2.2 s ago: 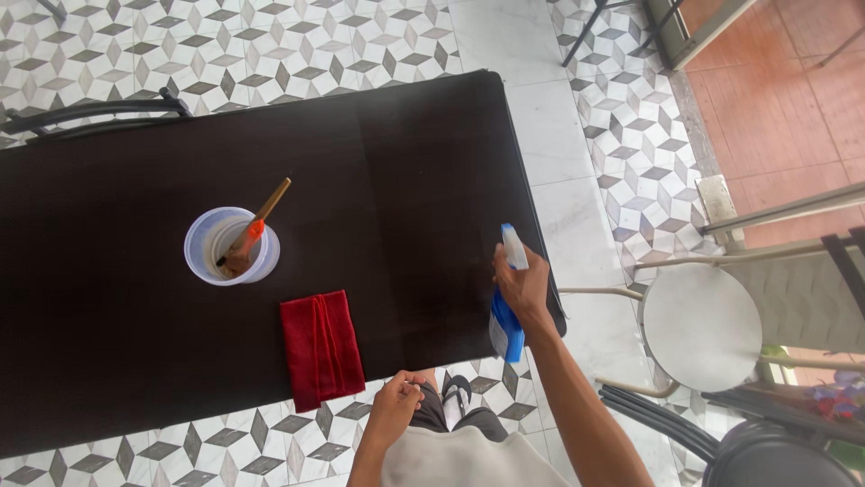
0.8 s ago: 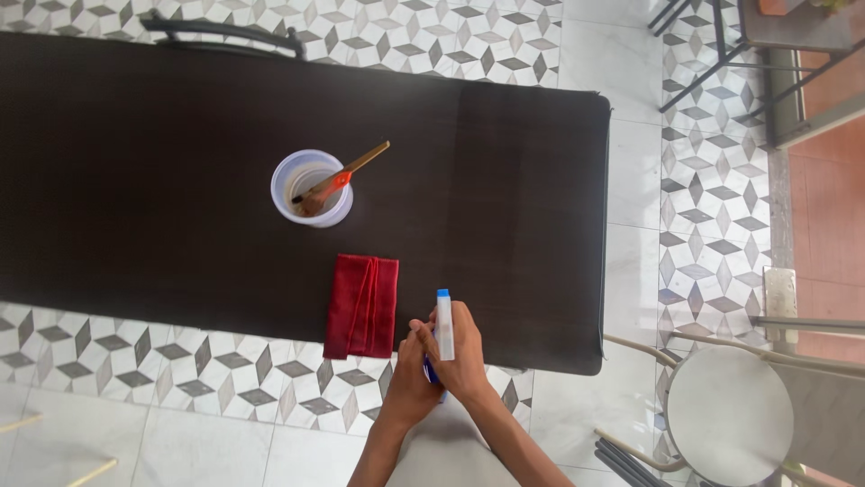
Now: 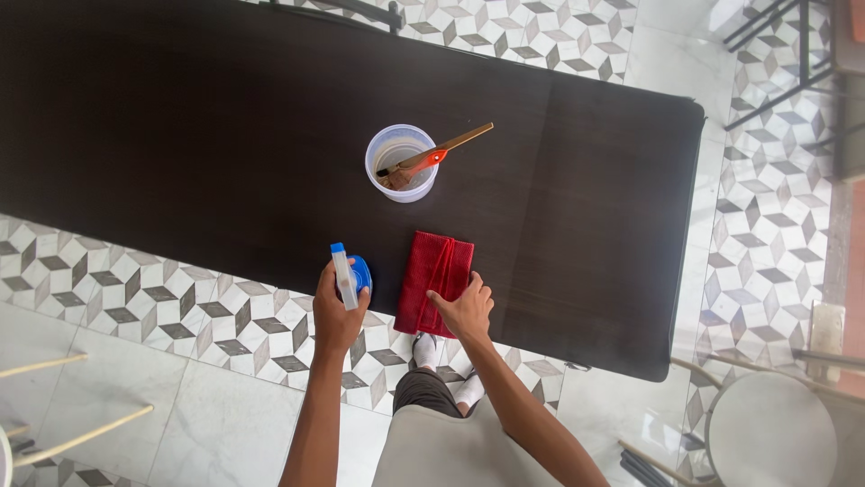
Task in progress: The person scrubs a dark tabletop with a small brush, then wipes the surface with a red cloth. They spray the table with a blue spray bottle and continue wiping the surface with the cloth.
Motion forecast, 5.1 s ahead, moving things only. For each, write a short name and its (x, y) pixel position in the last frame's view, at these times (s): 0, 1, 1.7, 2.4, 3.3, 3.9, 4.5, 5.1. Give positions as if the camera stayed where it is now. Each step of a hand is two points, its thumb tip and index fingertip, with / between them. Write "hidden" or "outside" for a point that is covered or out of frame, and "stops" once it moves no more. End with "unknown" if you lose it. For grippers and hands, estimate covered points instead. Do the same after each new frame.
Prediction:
blue spray bottle: (351, 276) (340, 248) stops
red cloth: (435, 283) (585, 311) (610, 292) (574, 283) (564, 276) (568, 287) (606, 286) (657, 288)
left hand: (368, 291)/(345, 256) (356, 310)/(329, 281) (480, 270)/(480, 248) (486, 261)/(484, 234) stops
right hand: (429, 296)/(473, 277) (574, 312)/(592, 299) (564, 291)/(593, 261) (538, 299)/(544, 264) (531, 282)/(545, 251) (542, 307)/(545, 272) (581, 306)/(585, 268) (626, 303)/(638, 267)

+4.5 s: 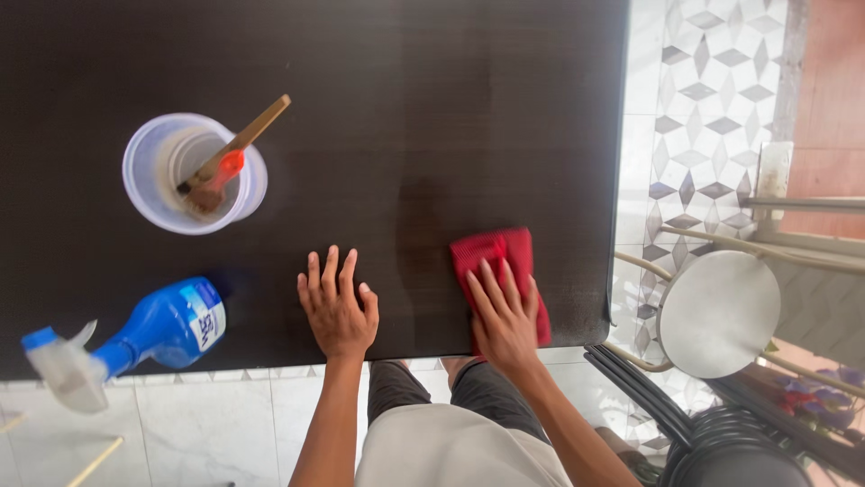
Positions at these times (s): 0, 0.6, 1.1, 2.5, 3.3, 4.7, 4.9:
red cloth: (500, 288) (555, 276) (599, 185) (430, 350) (519, 313) (604, 35) outside
left hand: (361, 284)/(352, 253) (366, 283)/(354, 252) (373, 227)/(362, 192) (356, 232)/(347, 198) (365, 228)/(357, 193) (370, 127)/(357, 86) (372, 131)/(359, 90)
right hand: (482, 306)/(476, 265) (532, 290)/(538, 250) (564, 196)/(580, 153) (411, 362)/(413, 326) (500, 320)/(505, 282) (578, 49)/(590, 2) outside

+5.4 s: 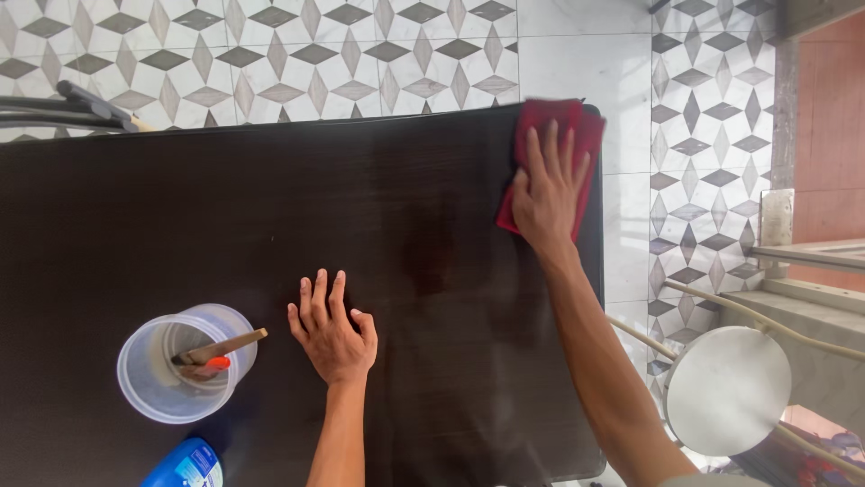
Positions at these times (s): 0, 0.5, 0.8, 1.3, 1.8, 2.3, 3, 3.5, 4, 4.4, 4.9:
red cloth: (553, 168) (527, 231) (450, 199) (444, 173) (435, 280) (430, 317) (407, 224) (416, 271) (412, 296) (426, 383) (398, 178)
right hand: (520, 181)/(528, 137) (500, 242)/(501, 201) (427, 223)/(421, 181) (417, 194)/(413, 153) (411, 292)/(402, 251) (403, 330)/(395, 290) (382, 248)/(380, 203) (388, 287)/(387, 246) (386, 315)/(380, 275) (402, 396)/(397, 357) (371, 194)/(364, 147)

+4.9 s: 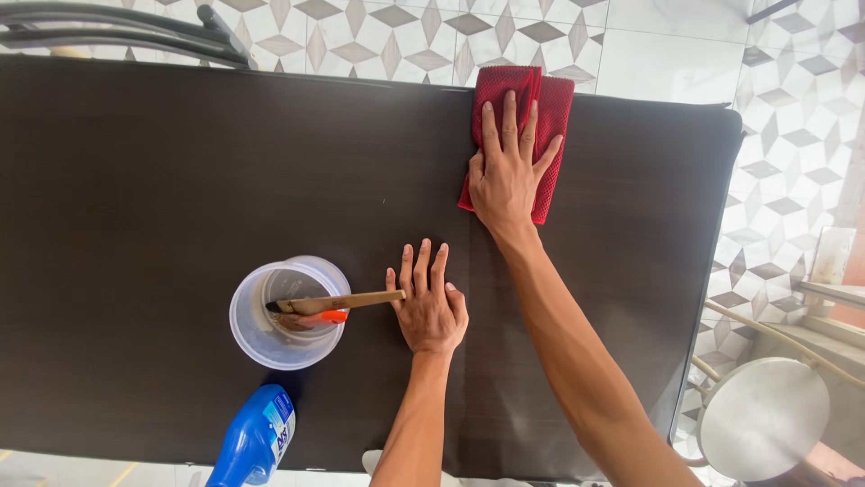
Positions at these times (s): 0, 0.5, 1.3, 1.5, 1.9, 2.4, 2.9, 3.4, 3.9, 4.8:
red cloth: (516, 143) (496, 358) (550, 314) (535, 289) (586, 400) (567, 447) (608, 369) (674, 289) (677, 304) (659, 128)
left hand: (447, 285)/(441, 245) (436, 295)/(434, 254) (437, 303)/(435, 266) (436, 302)/(435, 264) (436, 300)/(435, 263) (431, 297)/(432, 264) (436, 298)/(439, 264) (432, 291)/(431, 262) (426, 262)/(429, 238) (425, 269)/(427, 244)
right hand: (482, 156)/(489, 105) (464, 370)/(469, 330) (508, 316)/(526, 279) (496, 303)/(506, 266) (552, 393)/(564, 359) (544, 452)/(547, 419) (582, 382)/(591, 347) (642, 308)/(650, 271) (644, 309)/(655, 268) (624, 146)/(633, 99)

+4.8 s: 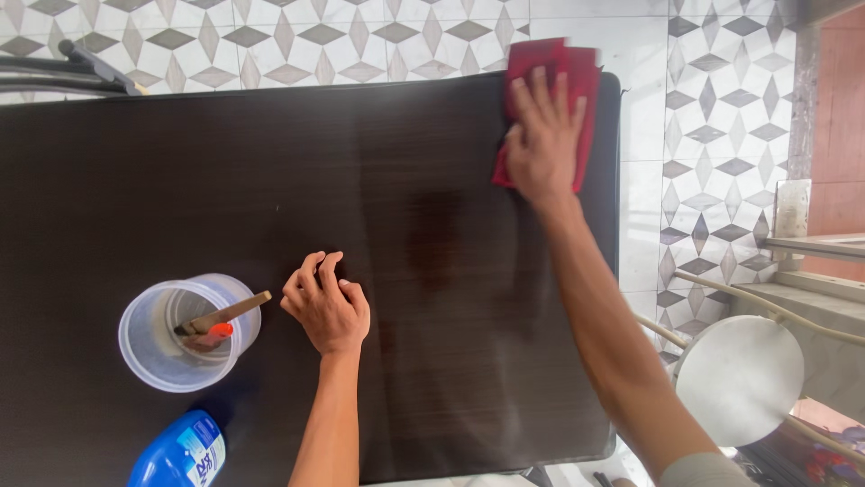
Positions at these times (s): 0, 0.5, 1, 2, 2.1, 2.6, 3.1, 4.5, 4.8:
red cloth: (547, 116) (543, 215) (454, 314) (412, 248) (402, 176) (412, 369) (400, 153) (480, 420) (446, 349)
right hand: (519, 137)/(517, 91) (515, 230)/(511, 189) (431, 335)/(414, 293) (390, 268)/(380, 225) (376, 200)/(367, 154) (390, 377)/(384, 335) (376, 177)/(366, 132) (460, 421)/(457, 388) (428, 370)/(424, 336)

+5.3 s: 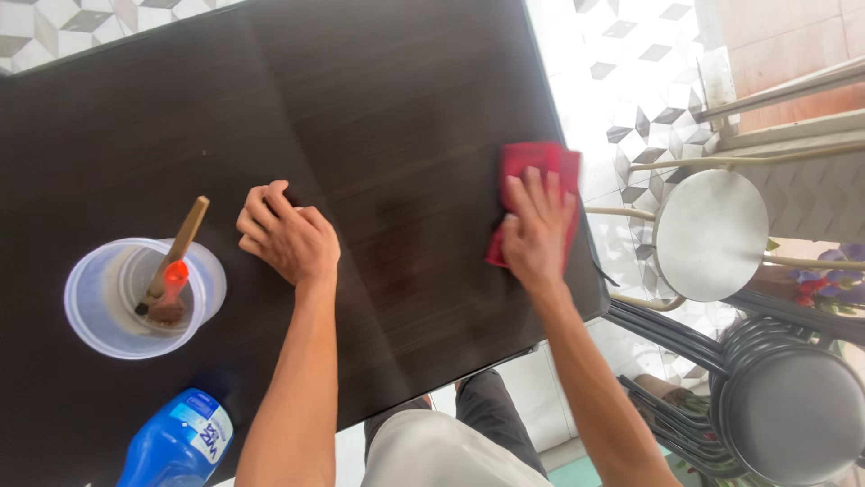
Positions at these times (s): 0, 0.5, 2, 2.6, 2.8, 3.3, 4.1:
red cloth: (537, 206) (569, 264) (497, 28) (497, 9) outside (453, 8) (399, 16)
right hand: (513, 226)/(510, 188) (554, 276)/(542, 241) (481, 57)/(465, 14) (493, 30)/outside (413, 33)/outside (435, 39)/outside (397, 48)/(369, 11)

